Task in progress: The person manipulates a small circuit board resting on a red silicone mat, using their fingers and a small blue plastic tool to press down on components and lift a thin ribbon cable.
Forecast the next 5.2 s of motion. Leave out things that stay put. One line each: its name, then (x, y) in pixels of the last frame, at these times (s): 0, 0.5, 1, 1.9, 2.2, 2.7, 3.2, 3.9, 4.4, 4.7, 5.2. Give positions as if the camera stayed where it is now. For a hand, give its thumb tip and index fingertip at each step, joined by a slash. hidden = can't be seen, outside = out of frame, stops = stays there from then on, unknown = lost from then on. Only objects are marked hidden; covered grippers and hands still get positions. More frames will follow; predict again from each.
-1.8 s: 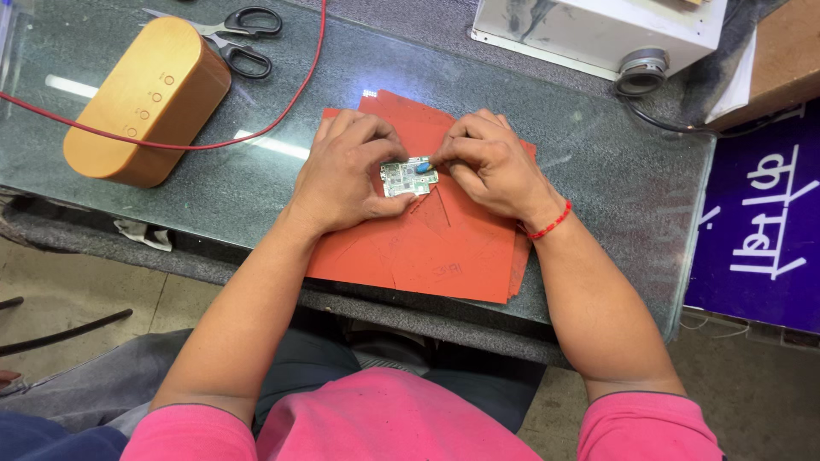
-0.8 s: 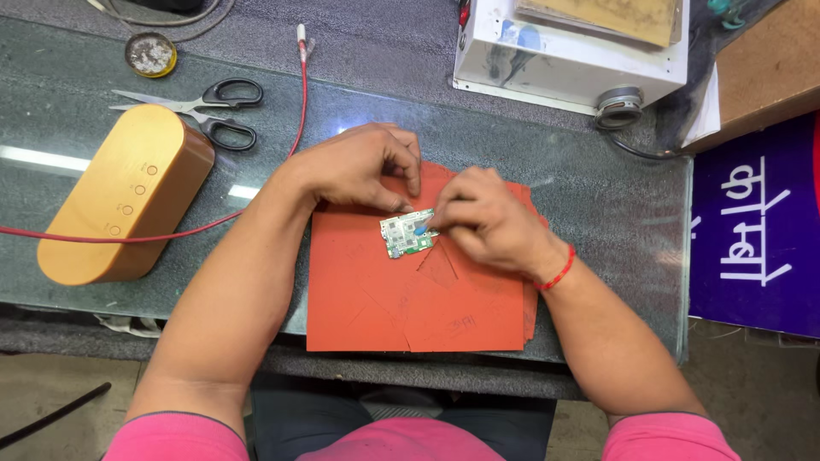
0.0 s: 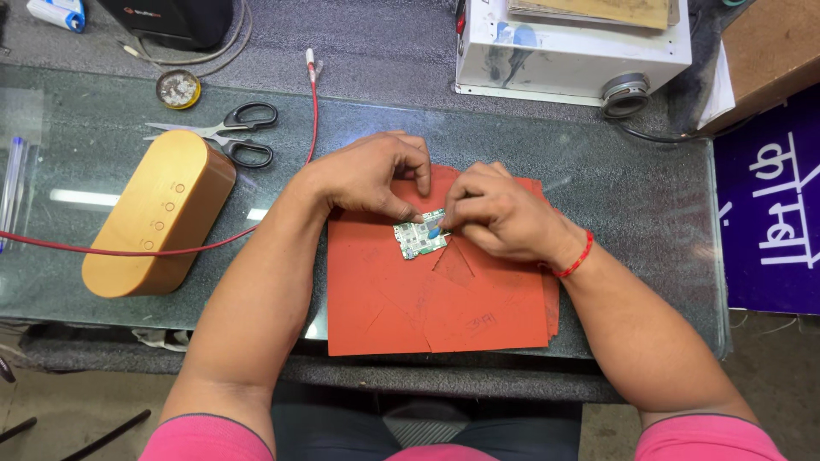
small blue-tipped tool: (436, 232) (436, 235) (435, 234) (432, 229) (432, 226) (432, 226) (434, 226) (425, 220) (405, 216) (433, 219) (434, 217)
left hand: (413, 224)/(415, 194) (406, 230)/(412, 200) (408, 231)/(411, 200) (401, 225)/(411, 195) (406, 224)/(410, 192) (403, 223)/(412, 191) (407, 223)/(414, 191) (403, 216)/(415, 185) stops
right hand: (467, 225)/(457, 228) (461, 233)/(453, 234) (457, 230)/(450, 232) (463, 226)/(447, 229) (460, 221)/(445, 223) (459, 222)/(444, 222) (462, 219)/(449, 221) (451, 223)/(433, 225) (435, 228)/(413, 225) (468, 221)/(450, 225) (467, 217)/(449, 221)

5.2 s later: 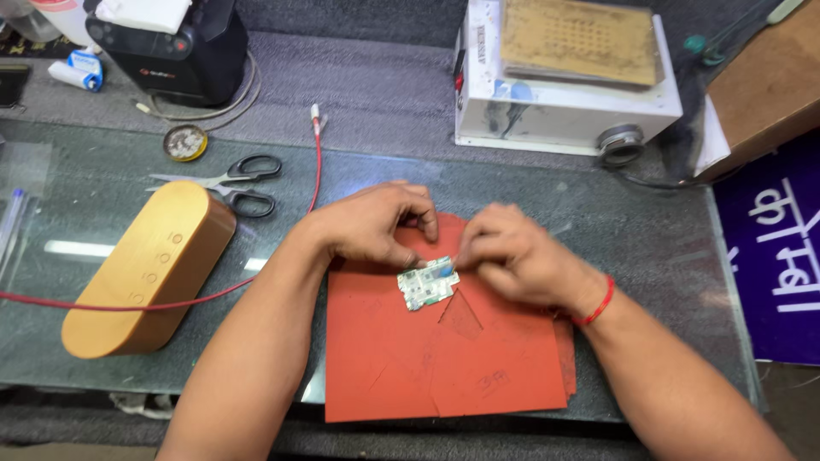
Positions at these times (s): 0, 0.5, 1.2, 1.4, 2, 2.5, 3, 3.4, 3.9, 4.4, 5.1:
small blue-tipped tool: (446, 270) (453, 285) (415, 278) (434, 278) (420, 276) (425, 273) (453, 261) (439, 302) (413, 297) (433, 301) (448, 269)
left hand: (413, 268)/(427, 240) (412, 271)/(427, 245) (419, 260)/(423, 242) (414, 264)/(423, 241) (419, 259)/(429, 237) (420, 258)/(423, 241) (412, 270)/(425, 244) (411, 269)/(426, 243) (420, 261)/(418, 248) (417, 258)/(422, 245) (417, 271)/(429, 258)
right hand: (481, 269)/(463, 274) (486, 285)/(468, 288) (442, 287)/(422, 285) (470, 282)/(448, 285) (454, 282)/(433, 285) (456, 280)/(436, 282) (478, 263)/(462, 267) (473, 293)/(459, 295) (456, 287)/(437, 289) (467, 290)/(454, 292) (474, 272)/(458, 277)

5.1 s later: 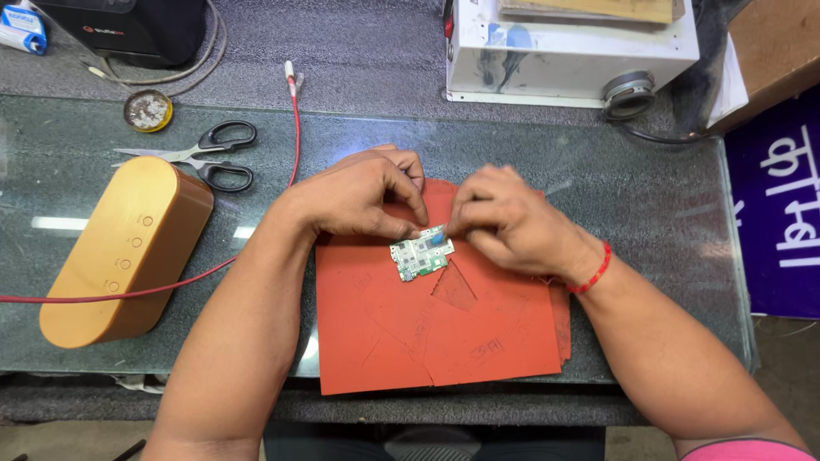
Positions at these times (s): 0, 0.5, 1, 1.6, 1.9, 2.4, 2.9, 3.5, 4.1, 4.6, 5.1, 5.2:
small green and white circuit board: (420, 252) (421, 256) (415, 257) (410, 257) (411, 259) (415, 255) (402, 260) (415, 259) (412, 258) (412, 260) (410, 263) (405, 264)
small blue-tipped tool: (438, 237) (437, 237) (405, 243) (425, 272) (428, 278) (437, 260) (399, 276) (402, 246) (422, 269) (413, 258) (393, 252) (392, 272)
left hand: (406, 240)/(419, 226) (405, 239)/(414, 212) (405, 225)/(410, 209) (395, 235)/(406, 210) (396, 238)/(405, 211) (396, 235)/(405, 209) (401, 231)/(402, 211) (406, 225)/(405, 208) (399, 238)/(410, 210) (396, 237)/(403, 210) (405, 228)/(408, 210) (403, 227)/(411, 211)
right hand: (466, 239)/(449, 245) (456, 241)/(445, 245) (436, 251)/(414, 252) (460, 256)/(447, 261) (467, 261)/(452, 265) (469, 255)/(456, 258) (437, 263)/(421, 266) (433, 253)/(417, 255) (454, 251)/(442, 252) (447, 251)/(427, 254) (432, 256)/(412, 260) (431, 266)/(419, 266)

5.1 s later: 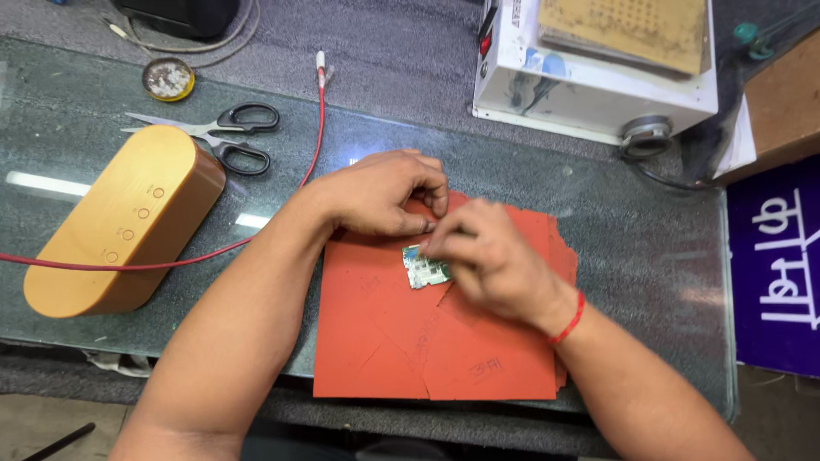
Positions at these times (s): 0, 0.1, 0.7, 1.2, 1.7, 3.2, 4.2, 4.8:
small green and white circuit board: (425, 266) (422, 268) (440, 262) stops
small blue-tipped tool: (413, 254) (409, 274) (461, 243) (467, 238) (464, 234) (462, 240) (461, 245) (460, 268)
left hand: (425, 232)/(430, 214) (424, 230)/(434, 215) (421, 248)/(436, 222) stops
right hand: (450, 263)/(432, 264) (449, 272)/(438, 271) (483, 250)/(471, 252) (486, 247)/(473, 248) (486, 242)/(471, 243) (481, 246)/(469, 249) (493, 247)/(478, 249) (498, 258)/(488, 262)

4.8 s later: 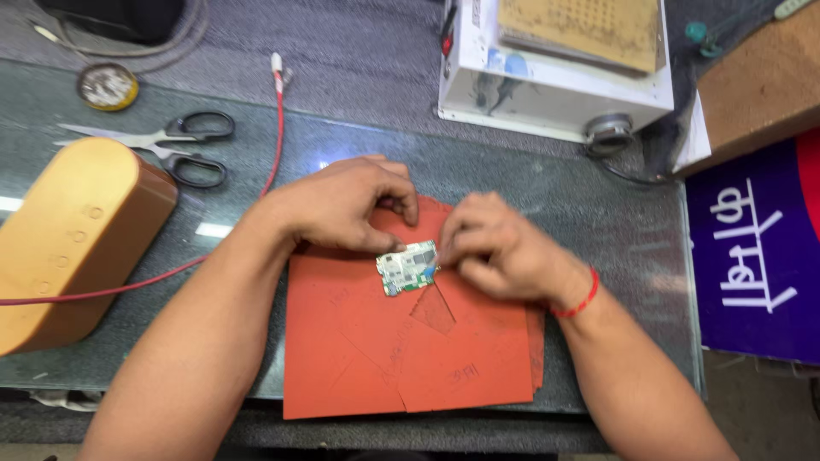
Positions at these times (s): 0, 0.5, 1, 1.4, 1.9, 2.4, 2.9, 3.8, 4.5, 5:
small blue-tipped tool: (429, 270) (419, 257) (425, 251) (400, 273) (384, 264) (411, 270) (419, 263) (421, 241) (410, 249) (400, 255)
left hand: (390, 250)/(404, 222) (386, 249)/(400, 221) (388, 249)/(403, 220) (384, 250)/(400, 220) (390, 241)/(401, 217) (384, 246)/(400, 218) (384, 245)/(398, 217) (390, 243)/(403, 217) (395, 234)/(402, 219) (388, 226)/(407, 224)
right hand: (468, 257)/(457, 262) (455, 255)/(435, 256) (450, 259)/(433, 259) (438, 264)/(425, 266) (424, 263)/(411, 264) (451, 259)/(436, 266) (455, 259)/(441, 261) (440, 251)/(429, 252) (438, 259)/(421, 259) (437, 264)/(413, 265)

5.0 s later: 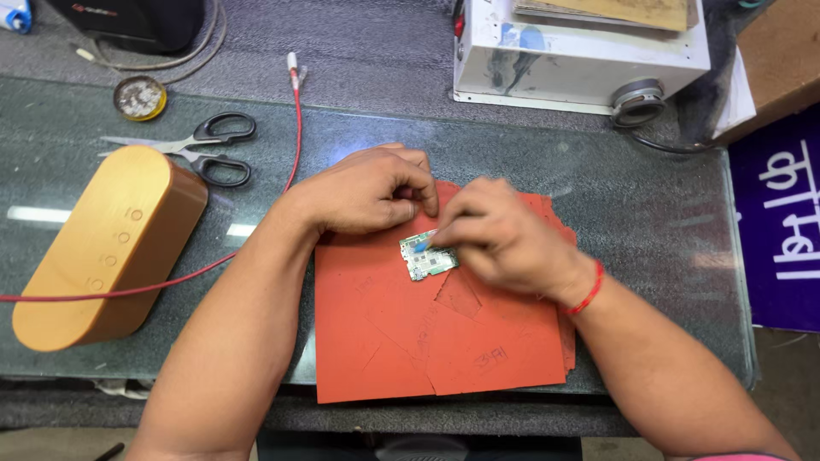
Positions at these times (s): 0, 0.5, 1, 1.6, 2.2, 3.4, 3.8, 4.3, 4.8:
small blue-tipped tool: (422, 246) (422, 249) (405, 260) (447, 256) (464, 230) (415, 268) (422, 250) (443, 234) (449, 236)
left hand: (409, 217)/(429, 214) (412, 219)/(430, 216) (408, 224)/(426, 206) (418, 240)/(430, 212) (418, 242)/(432, 212) (416, 235)/(427, 213) (412, 236)/(425, 213) (406, 241)/(420, 212) (411, 243)/(423, 214)
right hand: (459, 254)/(435, 255) (457, 250)/(444, 252) (449, 254)/(434, 254) (483, 249)/(466, 252) (490, 236)/(471, 240) (454, 256)/(441, 260) (462, 253)/(442, 259) (471, 240)/(454, 243) (480, 233)/(465, 238)

